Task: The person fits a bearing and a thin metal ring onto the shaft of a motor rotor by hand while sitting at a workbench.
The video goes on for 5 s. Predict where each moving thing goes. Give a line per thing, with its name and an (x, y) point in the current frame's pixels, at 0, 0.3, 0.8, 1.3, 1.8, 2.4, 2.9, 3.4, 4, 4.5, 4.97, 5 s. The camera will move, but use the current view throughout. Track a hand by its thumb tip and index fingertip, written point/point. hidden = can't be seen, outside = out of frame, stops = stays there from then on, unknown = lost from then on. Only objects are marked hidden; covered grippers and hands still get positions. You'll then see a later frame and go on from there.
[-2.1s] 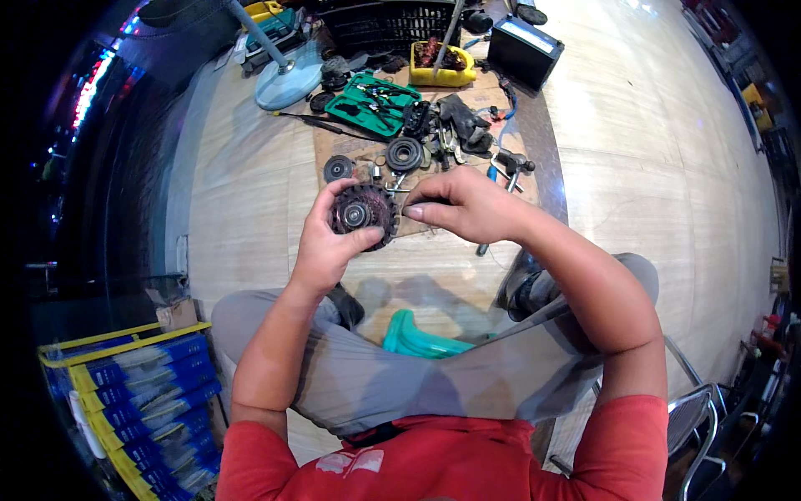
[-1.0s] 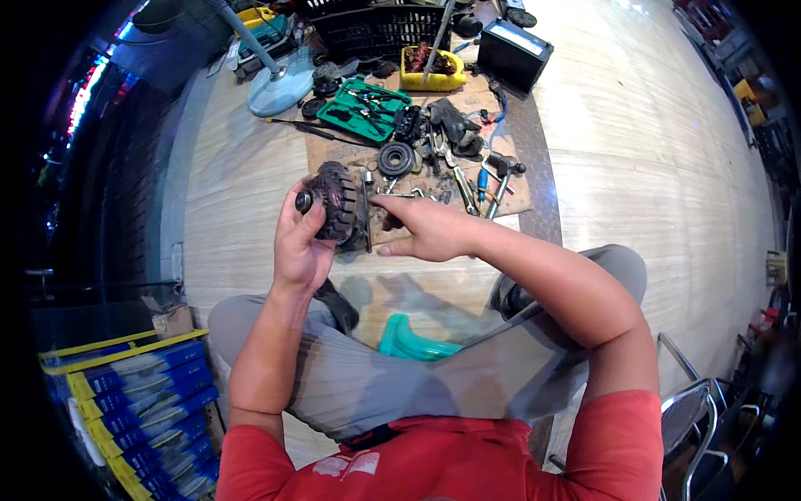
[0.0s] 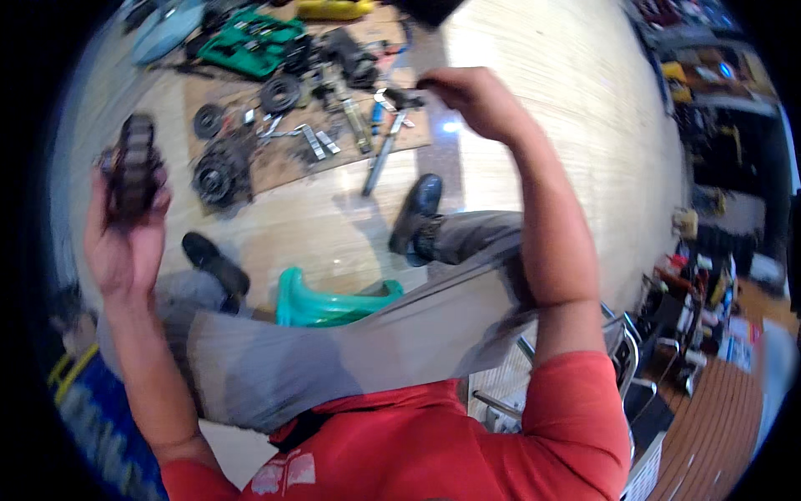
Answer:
motor rotor with copper windings: (133, 169) (147, 163) (229, 180) (241, 183) (223, 170) (160, 148) (215, 166) (207, 166) (227, 174) (228, 171) (223, 163) (224, 162)
left hand: (97, 178)/(125, 142) (117, 171)/(146, 132) (244, 198)/(220, 135) (270, 216)/(232, 142) (250, 183)/(213, 137) (125, 156)/(157, 114) (216, 190)/(204, 119) (187, 172)/(195, 121) (258, 216)/(219, 127) (258, 206)/(219, 134) (253, 191)/(213, 127) (252, 190)/(213, 127)
right hand: (430, 94)/(420, 87) (421, 93)/(421, 92) (298, 187)/(271, 107) (294, 161)/(290, 151) (305, 155)/(305, 142) (329, 128)/(336, 121) (264, 171)/(252, 153) (293, 136)/(290, 132) (318, 148)/(306, 124) (293, 156)/(291, 147) (280, 180)/(288, 171) (280, 183)/(290, 173)

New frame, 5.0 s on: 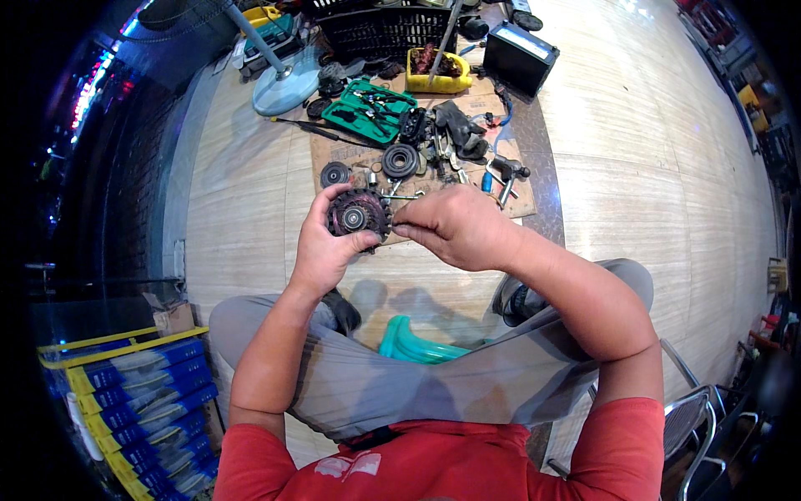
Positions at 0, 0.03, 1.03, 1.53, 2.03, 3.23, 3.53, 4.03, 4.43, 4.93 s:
motor rotor with copper windings: (358, 215) (359, 215) (360, 208) (383, 218) (393, 234) (399, 233) (379, 232) (330, 244) (285, 229) (277, 233)
left hand: (380, 239)/(351, 187) (380, 238)/(350, 187) (380, 228)/(350, 185) (392, 242)/(372, 195) (398, 239)/(398, 207) (357, 239)/(396, 209) (341, 232)/(372, 211) (296, 237)/(318, 217) (252, 235)/(272, 194) (257, 245)/(254, 203)
right hand: (402, 234)/(409, 229) (402, 236)/(410, 230) (406, 221)/(411, 216) (420, 204)/(428, 200) (397, 216)/(411, 210) (390, 218)/(402, 218) (403, 219)/(417, 219) (393, 236)/(404, 234) (377, 259)/(384, 267) (369, 283)/(366, 291)

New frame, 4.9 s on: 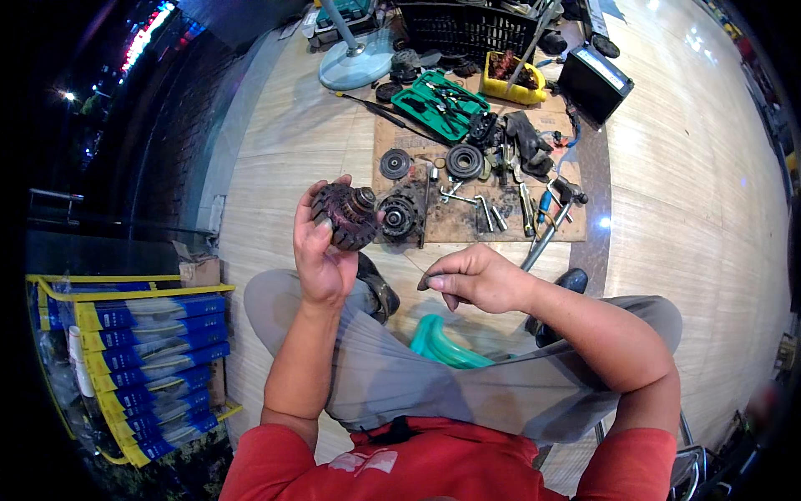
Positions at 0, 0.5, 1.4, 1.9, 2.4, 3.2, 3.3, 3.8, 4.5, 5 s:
motor rotor with copper windings: (345, 215) (336, 216) (340, 218) (333, 227) (365, 230) (380, 232) (381, 234) (379, 229) (388, 233) (389, 234)
yellow-handled cutting pliers: (531, 210) (531, 210) (531, 210) (525, 209) (450, 216) (434, 263) (433, 262) (441, 266) (427, 256) (418, 255)
thin copper wire: (414, 264) hidden hidden hidden (402, 285) hidden hidden hidden hidden (444, 281)
left hand: (324, 225)/(324, 179) (311, 228)/(317, 180) (319, 222)/(322, 186) (297, 227)/(324, 193) (312, 219)/(360, 193) (348, 238)/(364, 187) (353, 243)/(365, 188) (353, 229)/(359, 188) (343, 222)/(376, 199) (344, 218)/(382, 204)
right hand: (430, 284)/(424, 291) (432, 274)/(427, 281) (542, 223)/(549, 214) (523, 210)/(528, 208) (487, 201)/(459, 160) (424, 274)/(426, 259) (420, 275)/(423, 265) (424, 270)/(432, 267) (461, 227)/(445, 201) (457, 228)/(441, 200)

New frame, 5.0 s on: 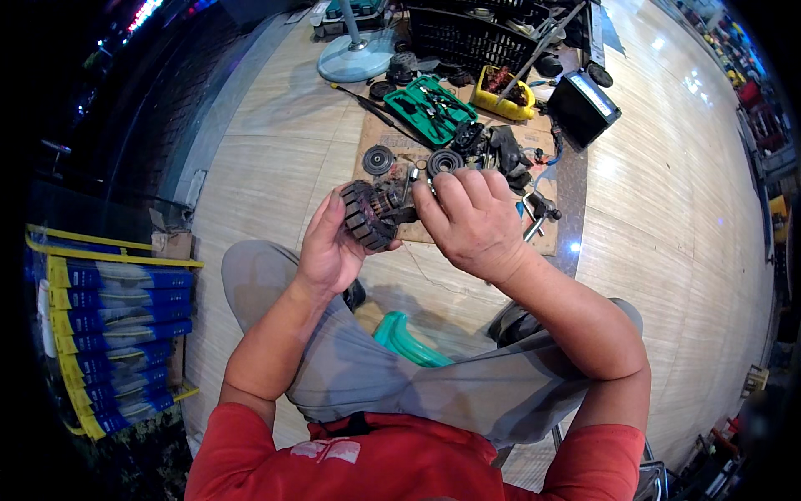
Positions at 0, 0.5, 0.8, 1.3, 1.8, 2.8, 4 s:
motor rotor with copper windings: (370, 214) (375, 217) (375, 217) (374, 219) (338, 203) (352, 209) (435, 215)
yellow-handled cutting pliers: (408, 214) (407, 215) (407, 216) (409, 216) (534, 199) hidden (502, 228)
left hand: (331, 192)/(367, 186) (339, 189)/(377, 192) (338, 189)/(380, 195) (343, 188)/(381, 196) (300, 183)/(349, 175) (319, 189)/(353, 175) (360, 202)/(338, 173)
right hand: (437, 214)/(426, 185) (437, 213)/(426, 187) (435, 215)/(425, 191) (435, 214)/(429, 195) (528, 209)/(541, 206) (383, 192)/(372, 182) (441, 207)/(442, 206)

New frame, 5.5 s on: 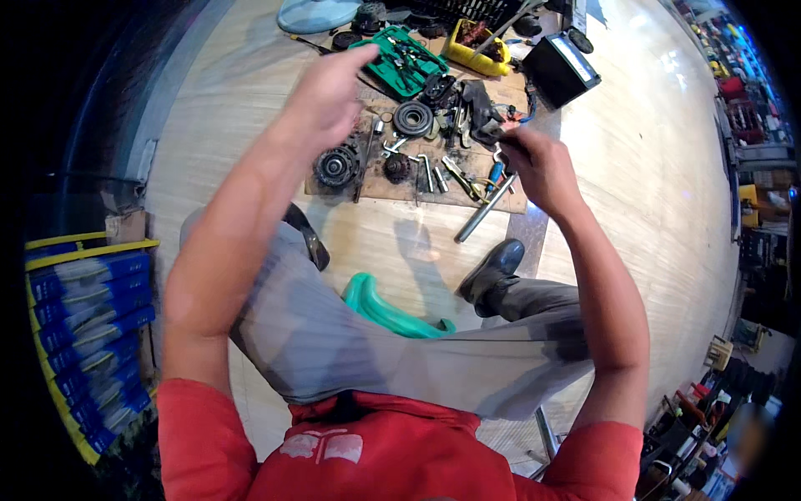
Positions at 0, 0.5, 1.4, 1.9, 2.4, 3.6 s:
thin copper wire: hidden hidden (490, 130) (480, 125) (504, 128) (458, 115)
left hand: (370, 52)/(366, 58) (415, 67)/(437, 74) (477, 144)/(476, 154) (470, 138)/(474, 149) (473, 168)/(478, 175) (437, 81)/(453, 85)
right hand: (501, 151)/(501, 146) (493, 177)/(494, 167) (511, 112)/(496, 115) (491, 115)/(481, 121) (534, 89)/(521, 107) (454, 139)/(452, 144)

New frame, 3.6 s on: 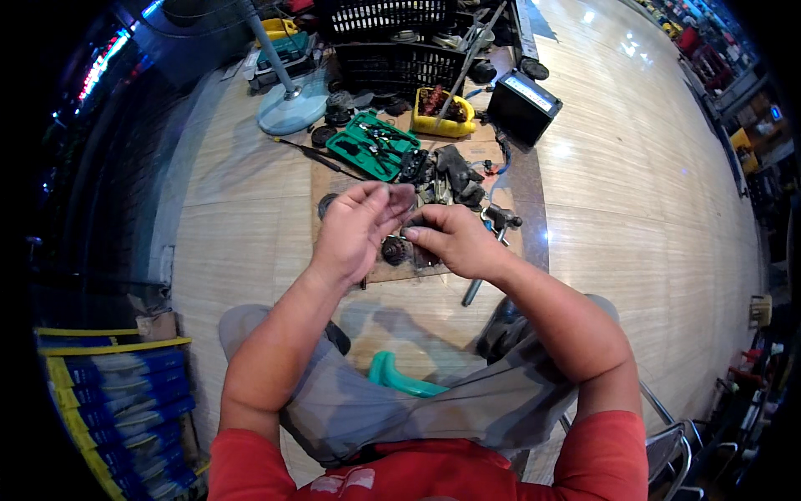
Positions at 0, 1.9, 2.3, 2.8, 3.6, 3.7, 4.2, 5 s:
thin copper wire: (403, 213) (399, 211) (395, 213) (381, 208) (389, 203) (387, 201) (384, 199) (380, 206)
left hand: (376, 190)/(391, 189) (386, 201)/(401, 198) (381, 194)/(393, 192) (354, 179)/(369, 171) (380, 193)/(392, 185) (376, 194)/(389, 185) (371, 190)/(382, 180) (349, 185)/(367, 177)
right hand: (405, 235)/(407, 238) (405, 233)/(402, 226) (400, 231)/(401, 227) (400, 230)/(404, 227) (398, 217)/(408, 215) (397, 216)/(405, 215) (392, 218)/(398, 217) (404, 230)/(405, 226)

